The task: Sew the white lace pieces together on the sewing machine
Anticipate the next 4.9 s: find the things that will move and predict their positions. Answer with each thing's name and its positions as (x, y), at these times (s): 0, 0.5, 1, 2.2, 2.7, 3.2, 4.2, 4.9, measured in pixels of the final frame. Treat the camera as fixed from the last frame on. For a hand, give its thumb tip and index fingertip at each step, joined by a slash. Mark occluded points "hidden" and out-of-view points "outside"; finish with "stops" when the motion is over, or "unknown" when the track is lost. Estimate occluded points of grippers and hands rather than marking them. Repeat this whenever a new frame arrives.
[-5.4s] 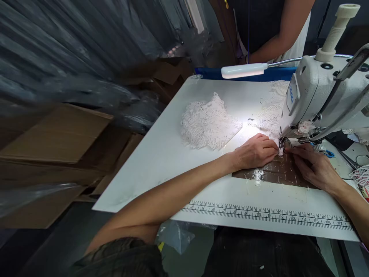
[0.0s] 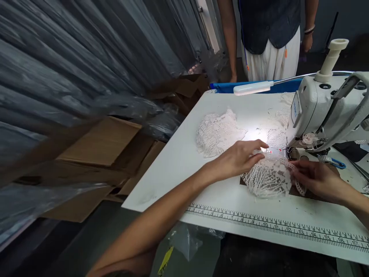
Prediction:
white lace piece: (269, 177) (270, 172) (278, 172) stops
left hand: (263, 157)/(267, 150) (273, 134)/(281, 134) (283, 175)/(285, 161) (281, 172)/(278, 178) (281, 173)/(283, 173) (281, 173)/(284, 173) (283, 168)/(283, 164) (284, 169)/(283, 164)
right hand: (288, 174)/(283, 170) (290, 166)/(292, 168) (290, 170)/(294, 168) (292, 171)/(284, 161) (298, 169)/(287, 162) (300, 170)/(289, 160) (299, 178)/(286, 174) (298, 178)/(285, 172)

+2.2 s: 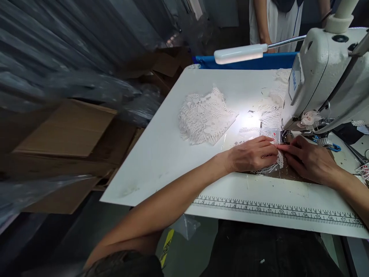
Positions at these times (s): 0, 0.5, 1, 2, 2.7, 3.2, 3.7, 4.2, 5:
white lace piece: (271, 158) (271, 158) (272, 158) (271, 158) (271, 158) (269, 152) (268, 148) (269, 147) (269, 138)
left hand: (275, 158)/(272, 164) (275, 159)/(276, 159) (275, 159)/(278, 159) (277, 154)/(277, 150) (278, 155)/(277, 149) (277, 150)/(277, 147) (275, 149)/(279, 148) (277, 150)/(277, 148) (278, 142)/(278, 138)
right hand: (286, 156)/(278, 146) (293, 154)/(281, 147) (295, 155)/(283, 145) (293, 164)/(280, 159) (292, 164)/(279, 158) (289, 160)/(278, 155) (290, 160)/(279, 154) (288, 159)/(279, 153) (290, 156)/(280, 145)

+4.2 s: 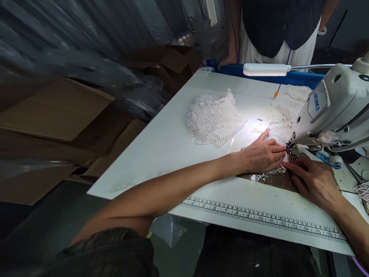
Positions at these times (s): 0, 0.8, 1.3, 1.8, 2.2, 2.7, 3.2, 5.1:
white lace piece: (276, 156) (275, 148) (278, 142) (278, 142) (278, 142) (278, 140) (279, 140) (278, 134)
left hand: (283, 160)/(282, 158) (285, 152)/(284, 149) (284, 155)/(283, 155) (287, 152)/(283, 155) (286, 158)/(280, 158) (281, 160)/(279, 160) (280, 161)/(281, 158) (262, 146)/(263, 135)
right hand: (294, 170)/(284, 163) (294, 167)/(285, 156) (300, 162)/(292, 153) (304, 160)/(297, 159) (304, 159)/(296, 154) (294, 166)/(285, 157) (295, 164)/(286, 155) unknown

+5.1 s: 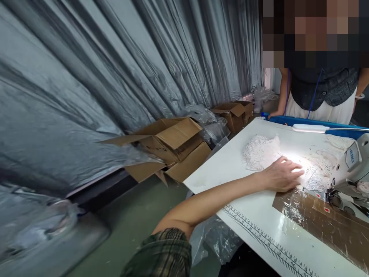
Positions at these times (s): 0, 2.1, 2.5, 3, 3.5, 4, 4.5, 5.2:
white lace piece: hidden (341, 243) (306, 243) (304, 216) (307, 220) (308, 220) (305, 203) (320, 199)
left hand: (300, 183)/(301, 173) (333, 248)/(327, 241) (320, 218)/(328, 217) (321, 177)/(322, 179) (327, 210)/(326, 211) (328, 213)/(319, 210) (325, 193)/(316, 184) (322, 197)/(316, 200)

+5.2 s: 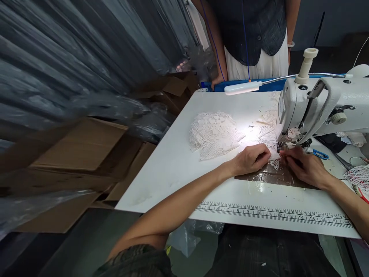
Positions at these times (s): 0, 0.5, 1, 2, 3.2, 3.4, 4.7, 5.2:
white lace piece: (270, 156) (268, 164) (265, 160) (268, 164) (265, 162) (266, 163) (269, 155) (268, 156)
left hand: (269, 155)/(266, 159) (270, 165)/(268, 167) (272, 167)/(273, 166) (272, 162)/(272, 164) (272, 161)/(267, 159) (273, 163)/(271, 154) (271, 157)/(275, 154) (271, 157)/(275, 154)
right hand: (287, 161)/(278, 155) (284, 173)/(273, 171) (281, 162)/(273, 155) (287, 170)/(276, 170) (285, 168)/(273, 166) stops

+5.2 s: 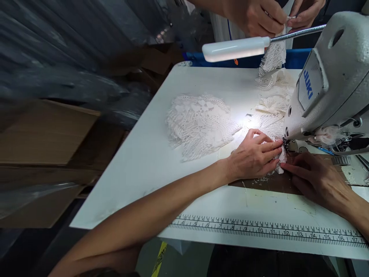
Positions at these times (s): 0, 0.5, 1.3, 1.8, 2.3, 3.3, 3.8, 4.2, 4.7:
white lace piece: (274, 155) (274, 156) (273, 150) (272, 143) stops
blue-handled thread snips: (326, 151) (326, 151) (326, 151) (326, 151) (326, 151) (326, 151) (326, 151) (326, 151) (347, 180)
left hand: (278, 158)/(284, 154) (279, 158)/(282, 153) (281, 162)/(281, 159) (283, 156)/(281, 149) (279, 162)/(278, 162) (281, 156)/(277, 160) (282, 159)/(278, 160) (281, 159)/(284, 164) (284, 157)/(283, 144)
right hand: (295, 173)/(280, 165) (294, 172)/(282, 166) (294, 171)/(282, 163) (295, 165)/(284, 154) (307, 156)/(297, 154) (297, 170)/(282, 163) (306, 160)/(294, 154) unknown

